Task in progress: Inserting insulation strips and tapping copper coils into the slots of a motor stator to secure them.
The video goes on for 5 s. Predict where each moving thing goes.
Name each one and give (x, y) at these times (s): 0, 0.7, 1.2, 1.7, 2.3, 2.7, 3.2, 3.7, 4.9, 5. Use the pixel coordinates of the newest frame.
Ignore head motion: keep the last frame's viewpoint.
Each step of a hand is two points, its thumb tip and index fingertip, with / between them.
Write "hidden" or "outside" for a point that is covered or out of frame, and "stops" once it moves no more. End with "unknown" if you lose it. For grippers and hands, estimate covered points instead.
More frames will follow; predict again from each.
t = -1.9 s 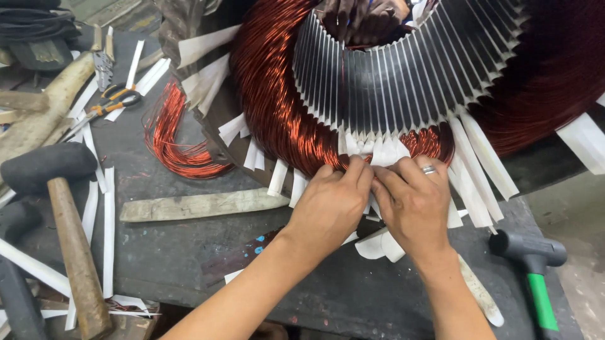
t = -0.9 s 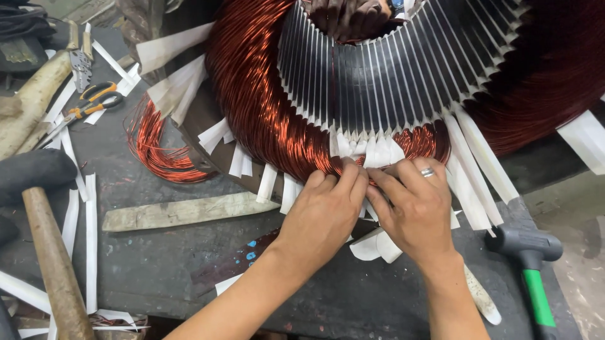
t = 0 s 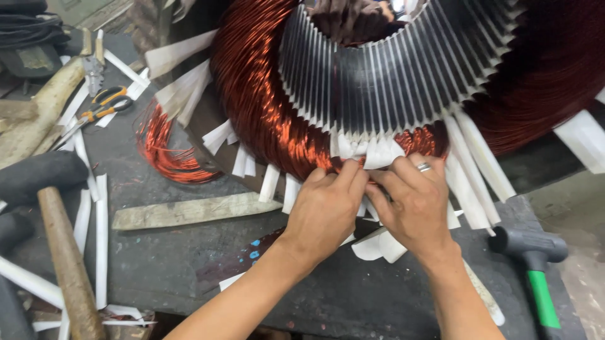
left hand: (350, 191)/(358, 179) (359, 195)/(362, 177) (347, 192)/(361, 171) (352, 195)/(363, 169) (354, 198)/(363, 174) (352, 198)/(363, 168) (357, 197)/(362, 166) (354, 196)/(362, 169) (353, 196)/(361, 166) (352, 197)/(360, 164)
right hand: (360, 182)/(371, 178) (363, 177)/(371, 176) (367, 169)/(366, 174) (370, 171)/(367, 173) (363, 176)/(369, 176) (372, 173)/(367, 173) (369, 179)/(369, 173) stops

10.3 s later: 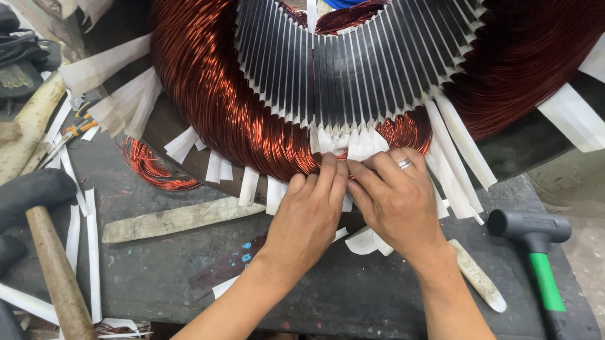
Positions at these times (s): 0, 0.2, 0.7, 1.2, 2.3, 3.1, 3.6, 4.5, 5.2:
left hand: (334, 192)/(339, 158) (334, 192)/(339, 160) (335, 193)/(340, 159) (334, 192)/(341, 159) (334, 192)/(338, 159) (334, 193)/(339, 158) (334, 192)/(340, 160) (331, 193)/(342, 172) (333, 195)/(341, 174)

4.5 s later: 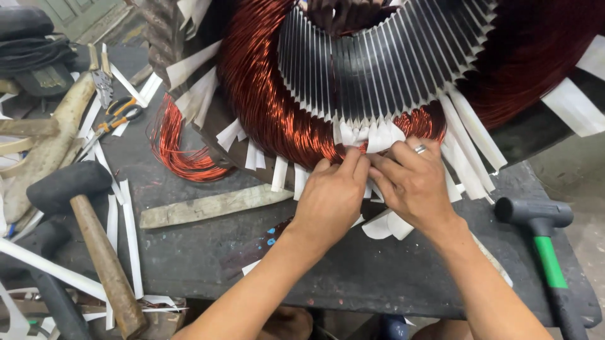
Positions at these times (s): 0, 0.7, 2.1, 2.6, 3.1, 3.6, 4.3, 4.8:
left hand: (353, 181)/(363, 162) (354, 183)/(362, 164) (348, 195)/(360, 162) (348, 200)/(361, 163) (352, 204)/(362, 164) (353, 199)/(362, 159) (358, 205)/(363, 159) (354, 198)/(360, 157)

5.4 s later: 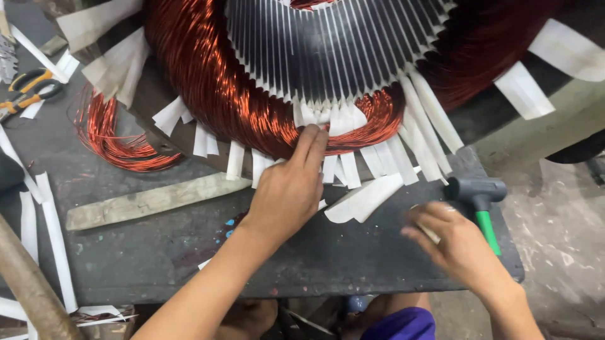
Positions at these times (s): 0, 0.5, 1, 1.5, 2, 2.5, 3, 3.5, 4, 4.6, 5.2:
short flat beige tamping stick: (430, 233) (434, 253) (383, 130) (401, 234) stops
left hand: (312, 173)/(323, 132) (298, 175)/(320, 132) (295, 182)/(318, 133) (294, 173)/(320, 135) (315, 177)/(328, 132) stops
right hand: (405, 234)/(404, 218) (436, 241)/(430, 230) (381, 102)/(416, 110) (411, 218)/(422, 192) (333, 149)/(336, 130) (328, 146)/(340, 134) stops

